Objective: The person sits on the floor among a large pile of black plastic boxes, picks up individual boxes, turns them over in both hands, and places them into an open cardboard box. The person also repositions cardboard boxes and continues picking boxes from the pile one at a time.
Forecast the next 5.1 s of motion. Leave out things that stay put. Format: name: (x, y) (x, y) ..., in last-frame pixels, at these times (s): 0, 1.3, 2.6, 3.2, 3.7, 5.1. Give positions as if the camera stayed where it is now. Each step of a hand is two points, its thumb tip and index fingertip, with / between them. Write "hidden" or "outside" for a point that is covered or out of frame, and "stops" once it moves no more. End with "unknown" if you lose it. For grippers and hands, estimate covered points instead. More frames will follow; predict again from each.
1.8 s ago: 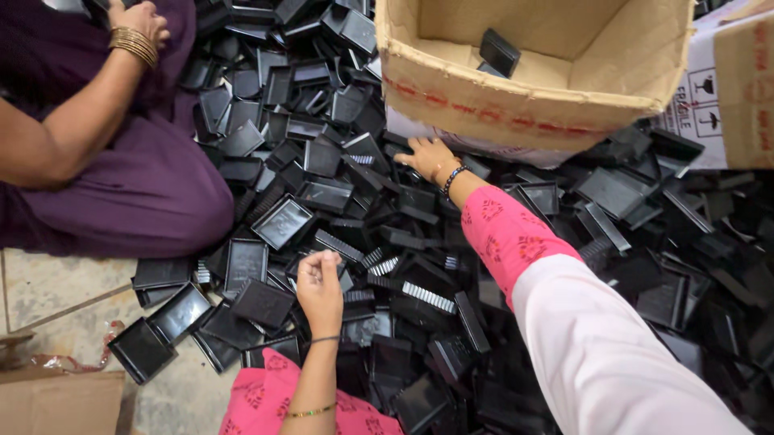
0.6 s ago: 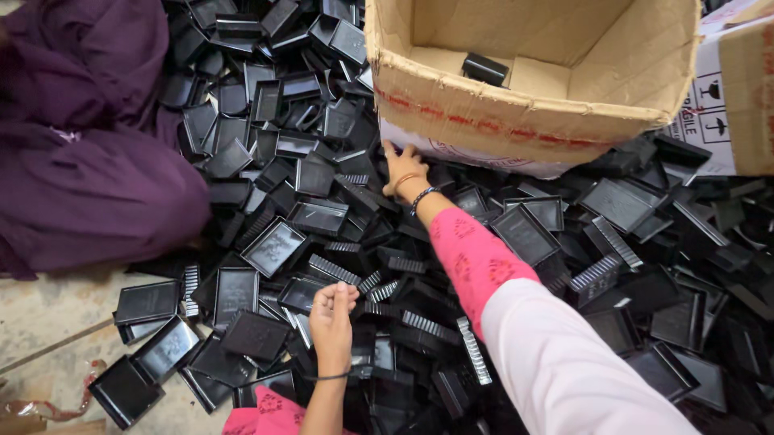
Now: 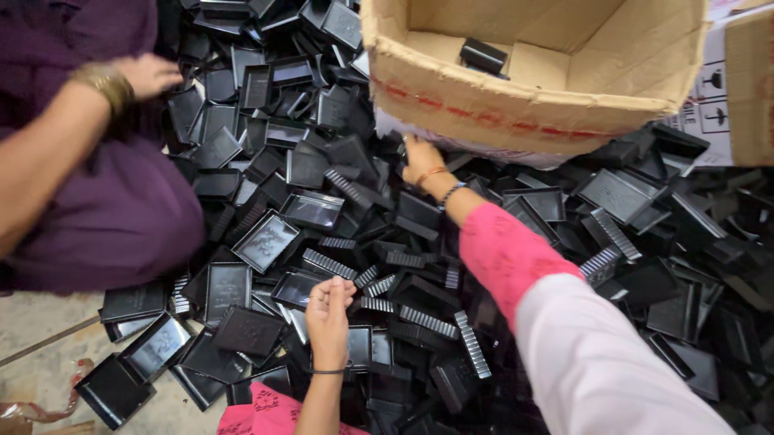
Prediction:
black plastic box half: (397, 155) (479, 192) hidden hidden hidden hidden
left hand: (336, 282)/(342, 282) (347, 288)/(349, 287) (415, 150)/(392, 159) (428, 136)/(379, 141) (436, 146)/(416, 134) (473, 130)/(427, 121)
right hand: (406, 165)/(403, 123) (500, 215)/(493, 182) (416, 165)/(440, 134) (420, 160)/(429, 135) (425, 167)/(434, 135) (477, 171)/(518, 130)

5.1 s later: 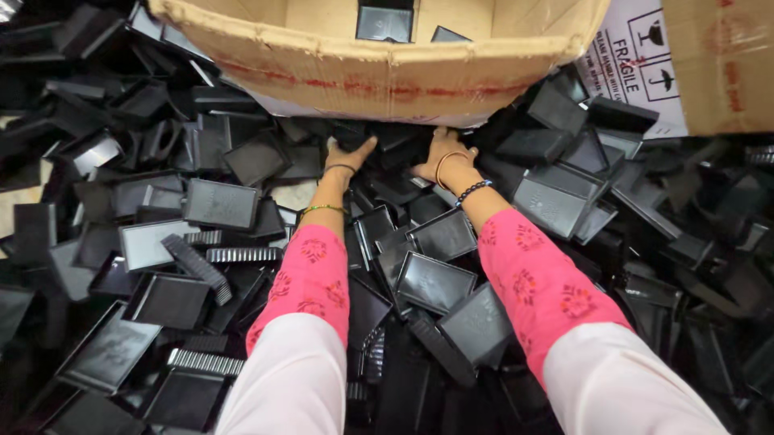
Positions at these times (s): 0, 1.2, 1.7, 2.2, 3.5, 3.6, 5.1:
bunch of black plastic boxes: (393, 147) (382, 139) (371, 142) (413, 101) hidden hidden hidden
left hand: (386, 130)/(337, 124) (373, 123)/(355, 122) (359, 131)/(347, 144) (409, 110)/(409, 102) (261, 343)/(256, 332) (265, 344)/(264, 333) (299, 360)/(304, 355)
right hand: (403, 175)/(444, 117) (388, 121)/(419, 91) (380, 137)/(406, 103) (441, 101)/(439, 105) (334, 161)/(331, 148) (316, 158)/(314, 145) (234, 151)/(189, 121)

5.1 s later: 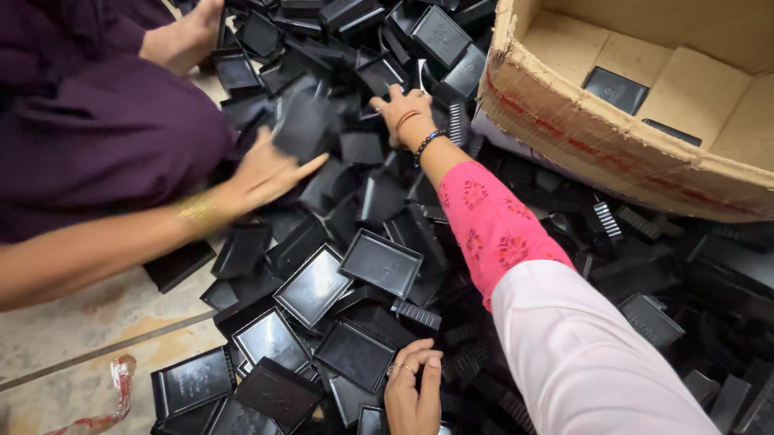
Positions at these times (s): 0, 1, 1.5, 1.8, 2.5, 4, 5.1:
bunch of black plastic boxes: (382, 80) outside outside hidden hidden hidden hidden
bunch of black plastic boxes: hidden hidden hidden hidden (403, 175) outside hidden
left hand: (433, 360)/(435, 356) (427, 326)/(431, 323) (433, 316)/(428, 322) (325, 204)/(320, 208) (414, 176)/(387, 141) outside/(672, 425) (233, 297)/(170, 298)
right hand: (404, 142)/(376, 105) outside/(730, 406) outside (493, 210)/(497, 165) (432, 196)/(420, 140) outside (282, 297)/(264, 248)

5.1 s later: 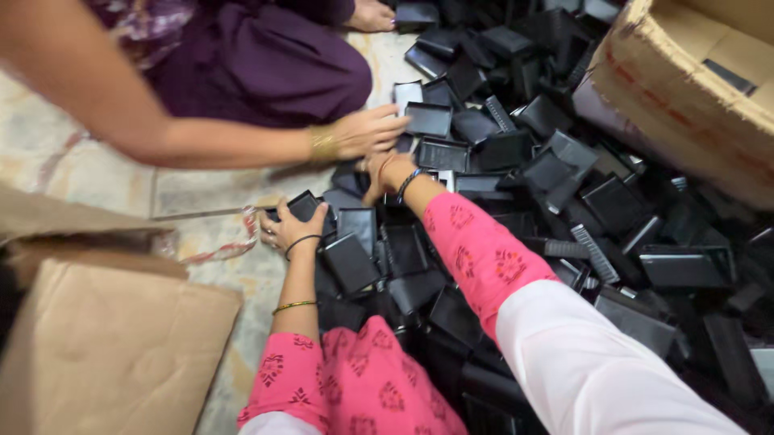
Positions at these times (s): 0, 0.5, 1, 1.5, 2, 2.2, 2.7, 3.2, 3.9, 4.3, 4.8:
bunch of black plastic boxes: (302, 208) (382, 159) (508, 92) hidden hidden hidden hidden hidden hidden hidden hidden
bunch of black plastic boxes: hidden hidden hidden (331, 252) (490, 227) (610, 244) (705, 363) hidden hidden hidden hidden
bunch of black plastic boxes: hidden hidden hidden hidden (322, 317) (322, 317) (322, 317) (328, 292) (423, 257) (678, 309) outside
left hand: (327, 203)/(280, 192) (372, 166)/(333, 152) (495, 108)/(463, 75) (341, 250)/(299, 245) (489, 244)/(465, 219) (593, 260)/(566, 218) (612, 383)/(620, 337) (357, 295)/(304, 289) (413, 261)/(400, 221) (631, 302)/(654, 285) (566, 331)/(588, 312)
right hand: (369, 210)/(358, 169) (423, 166)/(418, 147) (539, 72)/(561, 39) (474, 223)/(451, 190) (569, 229)/(552, 219) (687, 277)/(656, 255) outside (402, 235)/(417, 229) (492, 258)/(477, 239) (736, 404)/(707, 371) outside

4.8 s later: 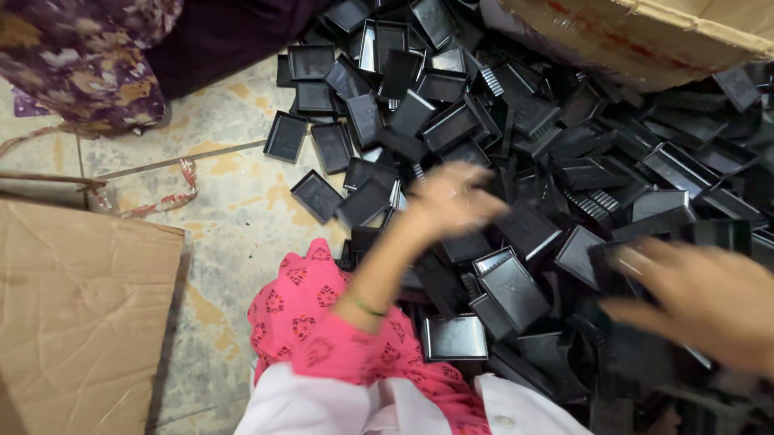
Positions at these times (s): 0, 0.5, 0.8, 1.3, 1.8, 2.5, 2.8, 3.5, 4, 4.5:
black plastic box: hidden hidden hidden hidden hidden hidden hidden hidden (463, 336) (528, 340)
bunch of black plastic boxes: hidden (341, 150) (349, 146) (369, 122) (589, 302) hidden hidden hidden hidden hidden
black plastic box half: hidden hidden hidden hidden hidden (371, 142) (382, 153) (639, 296) hidden hidden
left hand: (488, 221)/(502, 200) (342, 155)/(295, 151) (353, 158)/(326, 149) (379, 143)/(371, 125) (517, 260)/(505, 245) (319, 115)/(295, 106) (345, 83)/(328, 75) (445, 132)/(430, 109) (476, 300)/(466, 289) (526, 326)/(523, 310)
right hand: (635, 318)/(630, 275) (373, 147)/(377, 138) (370, 161)/(376, 156) (383, 129)/(392, 128) (596, 252)/(611, 224) (378, 182)/(386, 174) (383, 188)/(389, 180) (613, 331)/(638, 324) (636, 337)/(634, 341) (520, 383)/(573, 341)

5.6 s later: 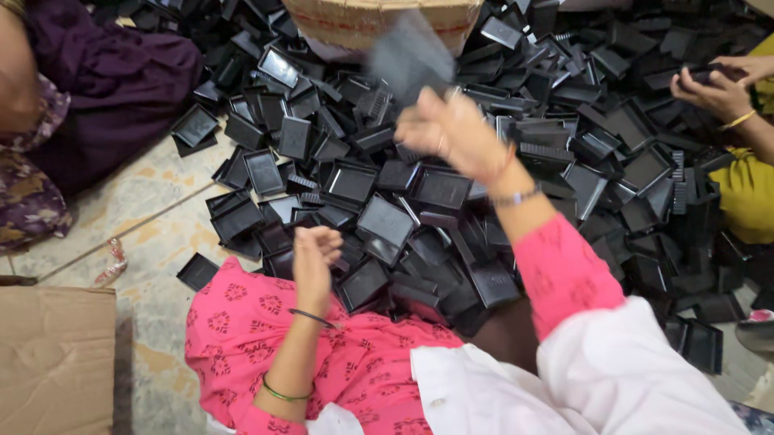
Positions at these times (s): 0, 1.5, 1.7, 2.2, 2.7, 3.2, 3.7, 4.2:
black plastic box: hidden (401, 257) (388, 281) (356, 255) (351, 252) (345, 249) (347, 249) outside
left hand: (302, 237)/(327, 236) (384, 260)/(392, 264) (380, 280)/(367, 282) (341, 246)/(349, 243) (289, 225)/(335, 212) (283, 226)/(334, 210) (345, 236)/(335, 205) (252, 241)/(247, 236)
right hand: (413, 140)/(413, 140) (412, 230)/(409, 223) (343, 204)/(346, 200) (365, 252)/(368, 229) (359, 281)/(359, 240) (356, 283)/(356, 240) (360, 258)/(352, 238) (400, 25)/outside

